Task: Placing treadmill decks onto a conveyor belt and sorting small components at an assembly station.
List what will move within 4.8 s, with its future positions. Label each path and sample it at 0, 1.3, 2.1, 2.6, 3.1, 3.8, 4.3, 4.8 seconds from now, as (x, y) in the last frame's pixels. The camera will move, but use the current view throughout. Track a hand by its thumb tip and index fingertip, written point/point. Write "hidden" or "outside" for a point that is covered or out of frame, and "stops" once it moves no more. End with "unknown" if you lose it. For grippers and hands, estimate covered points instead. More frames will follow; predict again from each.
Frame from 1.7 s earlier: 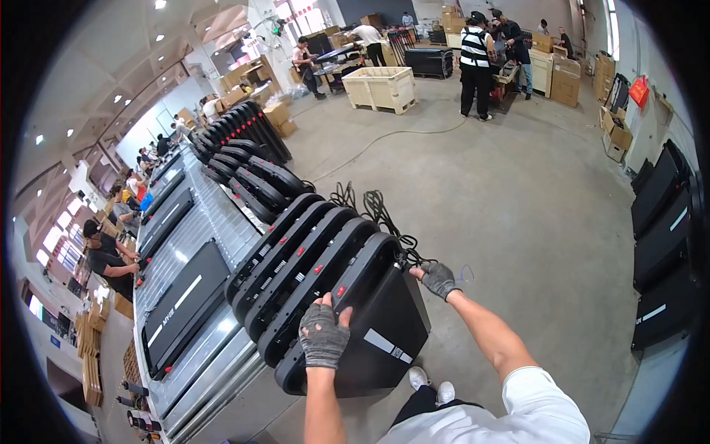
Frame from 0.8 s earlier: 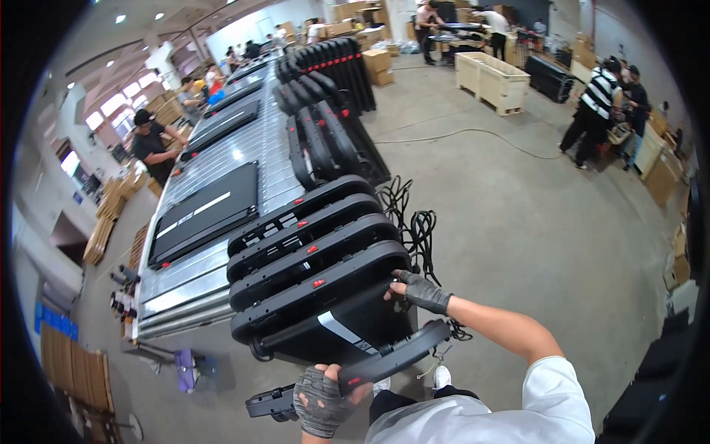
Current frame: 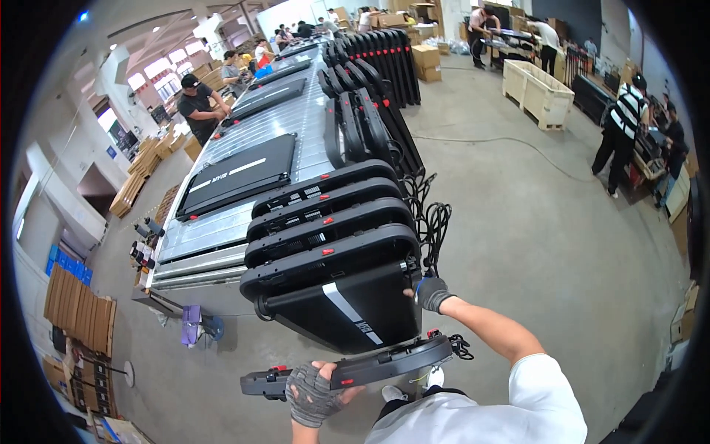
black folded treadmill deck: (357, 371) (366, 389) (354, 370) (352, 362) (362, 388) (361, 379) (357, 373) (356, 367)
black folded treadmill deck: (338, 291) (337, 351) (326, 333) (324, 329) (335, 350) (347, 336) (336, 337) (340, 324)
black folded treadmill deck: (330, 228) (330, 228) (330, 228) (332, 270) (338, 307) (339, 304) (327, 300) (332, 280)
black folded treadmill deck: (324, 201) (324, 201) (324, 201) (324, 201) (324, 201) (324, 201) (318, 248) (320, 242)
left hand: (362, 385)/(333, 369) (356, 397)/(340, 358) (350, 373)/(330, 334) (362, 375)/(323, 327) (367, 400)/(333, 357) (356, 389)/(327, 347) (349, 389)/(324, 345) (358, 379)/(323, 334)
right hand: (406, 292)/(417, 295) (389, 225)/(387, 232) (384, 249)/(389, 245) (379, 233)/(382, 227) (385, 218)/(383, 218) (393, 246)/(400, 252) (356, 225)/(365, 220) (373, 211)/(369, 206)

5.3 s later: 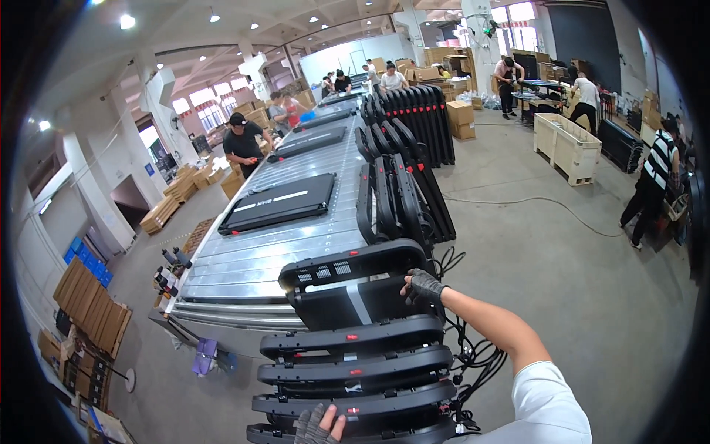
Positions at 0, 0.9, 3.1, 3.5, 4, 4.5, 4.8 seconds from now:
black folded treadmill deck: (372, 437) (378, 434) (391, 398) stops
black folded treadmill deck: (357, 405) (361, 399) (371, 336) stops
black folded treadmill deck: (355, 370) (354, 365) (366, 305) stops
black folded treadmill deck: (353, 336) (351, 335) (362, 279) stops
left hand: outside/(342, 415) outside/(344, 408) outside (520, 414)/(514, 408) (524, 326)/(519, 325) (496, 278)/(490, 281) (475, 254)/(471, 259)
right hand: (404, 277)/(402, 278) (417, 292)/(428, 291) outside outside (578, 388)/(576, 393) (570, 270)/(570, 274) (516, 196)/(516, 201)

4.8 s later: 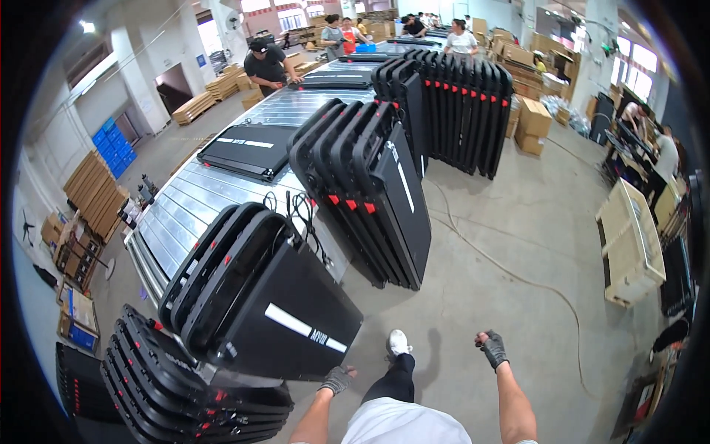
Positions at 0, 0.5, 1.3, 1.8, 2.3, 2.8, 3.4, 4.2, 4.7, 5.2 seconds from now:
black folded treadmill deck: (308, 139) (308, 139) (304, 136) (309, 156) (327, 154) (330, 156) (321, 154) (310, 138) stops
black folded treadmill deck: (327, 144) (327, 144) (320, 149) (345, 160) (360, 163) (363, 162) (358, 162) (352, 169) (363, 163) (349, 151)
black folded treadmill deck: (346, 150) (346, 150) (346, 160) (375, 153) (396, 155) (401, 154) (396, 158) (392, 167) (412, 182) (410, 180)
black folded treadmill deck: (367, 155) (367, 155) (379, 172) (411, 150) (433, 151) (437, 151) (432, 158) (427, 166) (450, 188) (446, 190)
black folded treadmill deck: (399, 194) (399, 194) (429, 193) (470, 149) (487, 150) (490, 150) (486, 163) (481, 173) (501, 204) (496, 211)
left hand: (355, 370)/(352, 368) (350, 225)/(344, 223) (296, 160)/(292, 166) (327, 159)/(305, 162) (342, 164)/(319, 166) (349, 166)/(325, 168) (347, 168)/(322, 170) (347, 172)/(320, 171) (349, 180)/(325, 171) (336, 170)/(317, 158)
right hand: (481, 335)/(477, 338) (425, 208)/(424, 213) (299, 129)/(298, 126) (308, 139)/(298, 130) (329, 130)/(315, 128) (339, 127)/(325, 124) (327, 131)/(314, 128) (329, 142)/(317, 133) (368, 142)/(366, 140) (369, 142)/(367, 141)

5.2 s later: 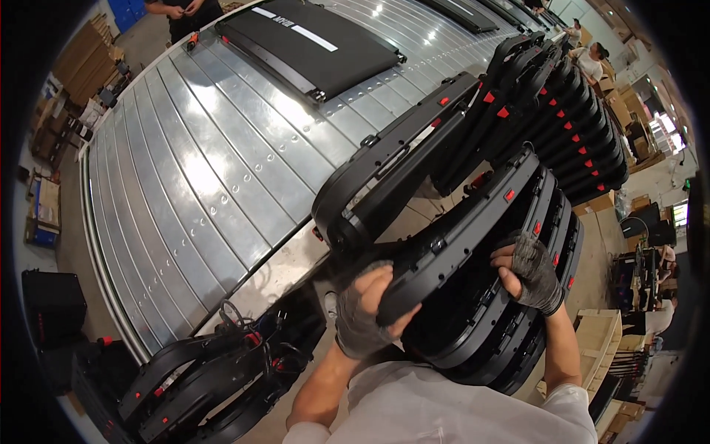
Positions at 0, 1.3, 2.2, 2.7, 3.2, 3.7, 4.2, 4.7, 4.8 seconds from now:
black folded treadmill deck: (455, 244) (454, 236) (427, 190) (401, 160) stops
black folded treadmill deck: (494, 300) (477, 288) (464, 289) (482, 276) (487, 231) (428, 219) (425, 208) (417, 187) (417, 187)
black folded treadmill deck: (516, 322) (504, 329) (499, 314) (507, 316) (503, 321) (486, 307) (481, 303) (491, 294) (489, 274)
black folded treadmill deck: (532, 342) (545, 344) (530, 356) (533, 357) (538, 347) (535, 346) (539, 340) (537, 347) (532, 348)
left hand: (414, 303)/(390, 277) (398, 324)/(385, 298) (368, 248)/(375, 217) (464, 356)/(467, 317) (440, 300)/(477, 272) (367, 315)/(400, 285) (384, 280)/(414, 250) (481, 371)/(505, 348) (465, 365)/(495, 341)
right hand: (503, 270)/(501, 264) (509, 275)/(507, 269) (508, 281)/(505, 275) (512, 281)/(513, 272) (529, 280)/(539, 281) (529, 282)/(539, 284) (526, 279)/(532, 278) (541, 263)/(547, 264) (547, 273)/(552, 274)

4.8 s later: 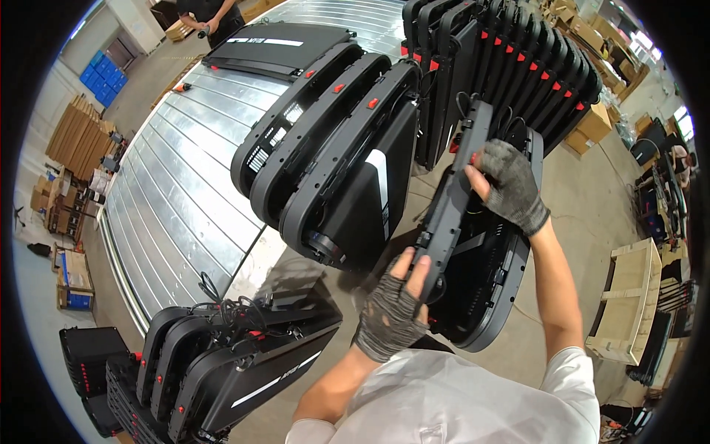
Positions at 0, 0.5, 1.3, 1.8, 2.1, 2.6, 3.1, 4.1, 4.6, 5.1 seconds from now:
black folded treadmill deck: (449, 211) (428, 186) (394, 173) (387, 181) stops
black folded treadmill deck: (497, 266) (483, 247) (479, 244) (480, 215) (480, 198) (433, 179) (421, 210) (434, 223) (434, 223) (401, 201)
black folded treadmill deck: hidden hidden hidden (688, 184) (688, 184) (688, 184) (688, 184) hidden hidden (445, 229)
left hand: (414, 298)/(426, 258) (369, 246)/(398, 210) (341, 241)/(356, 201) (467, 322)/(482, 303) (448, 293)/(471, 272) (392, 289)/(417, 265) (369, 328)/(372, 313) (360, 389)/(357, 381) (376, 368)/(370, 359) (349, 324)/(361, 306)
right hand: (475, 173)/(483, 173) (491, 200)/(507, 212) (491, 207)/(507, 216) (501, 266)/(483, 256) (474, 220)/(469, 221) (415, 214)/(412, 216) (415, 299)/(417, 286) (445, 354)/(443, 353) (445, 339)/(442, 337) (459, 152)/(449, 155)

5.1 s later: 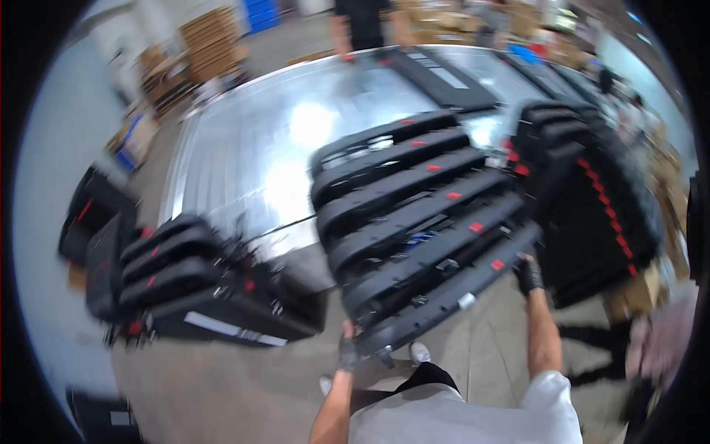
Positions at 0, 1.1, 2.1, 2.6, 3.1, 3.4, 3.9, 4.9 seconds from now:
black folded treadmill deck: (438, 258) (396, 375) (178, 409) (142, 393) (119, 361) (114, 337) (114, 297) (91, 283)
black folded treadmill deck: (455, 294) outside (146, 431) (112, 400) (81, 352) (74, 320) (75, 283) (60, 295)
left hand: (332, 325)/(351, 321) (307, 389)/(328, 389) (143, 380)/(152, 385) (120, 348)/(125, 356) (111, 309)/(113, 319) (116, 282)/(117, 294) (121, 248)/(119, 257) (86, 269)/(87, 267)
right hand: (511, 249)/(502, 248) (340, 260)/(334, 268) (205, 363)/(205, 362) (183, 404)/(183, 399) (163, 415)/(164, 409) (142, 393)/(144, 387) (126, 352)/(127, 346) (95, 315)/(98, 319)

